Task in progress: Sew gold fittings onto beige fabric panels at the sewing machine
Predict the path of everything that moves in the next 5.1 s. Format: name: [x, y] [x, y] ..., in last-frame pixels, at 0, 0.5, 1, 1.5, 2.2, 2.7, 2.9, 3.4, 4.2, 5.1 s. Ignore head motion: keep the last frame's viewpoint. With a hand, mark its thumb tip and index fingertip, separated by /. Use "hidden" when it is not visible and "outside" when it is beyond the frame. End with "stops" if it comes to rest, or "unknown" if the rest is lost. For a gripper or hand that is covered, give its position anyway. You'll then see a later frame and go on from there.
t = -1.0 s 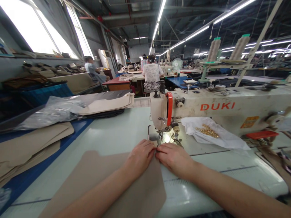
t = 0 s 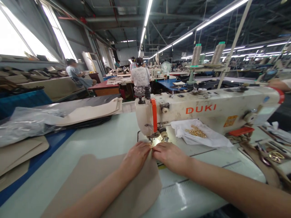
beige fabric panel: [109, 184] [113, 176] [112, 179] [111, 183] [112, 175] [111, 176] [110, 179] [95, 212] [25, 139] [92, 114]
left hand: [151, 150]/[154, 150] [151, 146]/[153, 147] [151, 147]/[154, 148] [150, 149]/[153, 147] [149, 149]/[152, 147] [150, 147]/[153, 145] [149, 147]/[152, 146] [140, 165]/[147, 160] outside/[5, 114] [72, 129]/[69, 123]
right hand: [156, 159]/[155, 159] [155, 156]/[154, 155] [155, 155]/[153, 155] [156, 159]/[154, 159] [154, 158]/[153, 158] [154, 157]/[152, 157] [155, 157]/[153, 157] [148, 174]/[147, 174] [150, 173]/[146, 172] [152, 167]/[148, 172]

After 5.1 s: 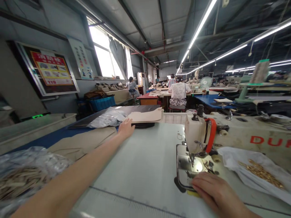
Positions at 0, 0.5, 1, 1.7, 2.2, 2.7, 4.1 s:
beige fabric panel: [84, 141] [65, 148] [83, 181] outside outside [145, 206] [143, 177]
left hand: [133, 125]/[132, 121] [107, 141]/[98, 145] unknown
right hand: [198, 186]/[192, 189] [196, 188]/[191, 189] [196, 191]/[192, 189] [195, 191]/[189, 189] outside/[168, 193] outside/[169, 190] [208, 188]/[206, 186]

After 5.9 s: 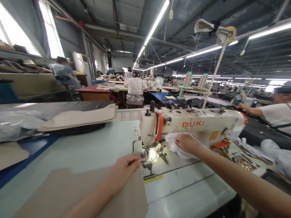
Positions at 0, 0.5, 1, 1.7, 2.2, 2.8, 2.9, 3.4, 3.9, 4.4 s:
small beige fabric strip: [142, 160] [145, 166] [140, 162] [141, 163] [140, 170] [138, 170] [138, 169] [138, 170] [139, 171] [140, 166]
small gold fitting: hidden [151, 167] [142, 162] [142, 164] [141, 169] [141, 169] [141, 169] [141, 170] [140, 171] [142, 166]
left hand: [141, 160]/[141, 167] [140, 166]/[143, 170] [137, 164]/[138, 169] [140, 165]/[140, 170] [142, 167]/[138, 168] [143, 170]/[139, 169] [142, 170]/[139, 168] [143, 171]/[140, 169] [137, 174]/[137, 173] [142, 169]/[137, 167]
right hand: [174, 139]/[174, 136] [154, 170]/[150, 168] [140, 165]/[142, 162] [145, 163]/[140, 164] [143, 169]/[143, 166] [140, 169]/[143, 168] [139, 169]/[143, 168] [140, 170]/[144, 168] [141, 173]/[143, 173] [142, 167]/[145, 168]

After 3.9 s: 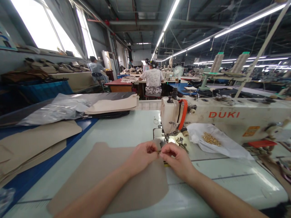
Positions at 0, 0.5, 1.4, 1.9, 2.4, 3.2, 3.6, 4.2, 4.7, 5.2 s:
beige fabric panel: [116, 176] [116, 176] [116, 176] [116, 176] [118, 185] [120, 196] [122, 195] [125, 193] [127, 187] [128, 185]
small beige fabric strip: [159, 153] [160, 149] [160, 151] [161, 151] [160, 149] [162, 149] [162, 148] hidden hidden hidden
small gold fitting: [160, 153] [161, 150] [162, 151] [162, 151] [163, 149] [164, 149] [163, 148] hidden hidden hidden
left hand: [157, 156]/[157, 155] [162, 152]/[157, 149] [161, 151]/[160, 153] [159, 151]/[160, 153] [155, 154]/[158, 150] [160, 153]/[161, 158] stops
right hand: [161, 155]/[162, 156] [162, 150]/[165, 152] [163, 150]/[162, 152] [165, 151]/[162, 155] [166, 151]/[164, 155] [164, 153]/[166, 156] [165, 151]/[164, 154] [173, 176]/[169, 174] [175, 181]/[174, 181] [168, 173]/[169, 171]

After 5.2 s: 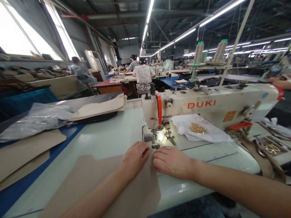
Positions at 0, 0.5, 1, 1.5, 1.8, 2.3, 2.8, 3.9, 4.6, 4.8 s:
beige fabric panel: [108, 187] [109, 184] [110, 182] [111, 181] [110, 182] [108, 186] [117, 176] [120, 166] stops
left hand: [147, 149]/[149, 153] [149, 149]/[149, 153] [150, 149]/[151, 154] [151, 149]/[150, 154] [150, 149]/[151, 154] [149, 151]/[152, 152] [154, 145]/[157, 146] [154, 139]/[157, 140] stops
right hand: [155, 168]/[156, 166] [152, 167]/[152, 166] [153, 167]/[151, 167] [153, 167]/[151, 167] [152, 167]/[152, 167] [152, 161]/[152, 161] [158, 153]/[158, 153] [159, 147]/[157, 146] [159, 149]/[157, 148] [159, 148]/[158, 148]

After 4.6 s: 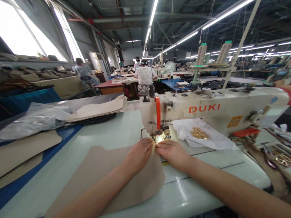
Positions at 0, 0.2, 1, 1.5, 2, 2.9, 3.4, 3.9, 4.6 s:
beige fabric panel: [114, 176] [114, 175] [116, 171] [116, 173] outside [85, 108] [90, 113] [86, 114] [86, 114]
beige fabric panel: [26, 148] [26, 148] [26, 148] [26, 148] [26, 148] [26, 148] [26, 148] [26, 148] outside
left hand: [153, 146]/[156, 145] [153, 146]/[156, 146] [152, 144]/[156, 144] [153, 143]/[156, 144] [139, 168]/[146, 158] [98, 111]/[95, 106] [94, 121]/[103, 113] [63, 142]/[63, 128] outside
right hand: [158, 155]/[156, 154] [158, 154]/[156, 154] [157, 152]/[156, 151] [157, 153]/[155, 151] [157, 157]/[156, 158] [159, 156]/[155, 157] [160, 156]/[157, 158] [158, 157]/[157, 160] [159, 159]/[157, 161]

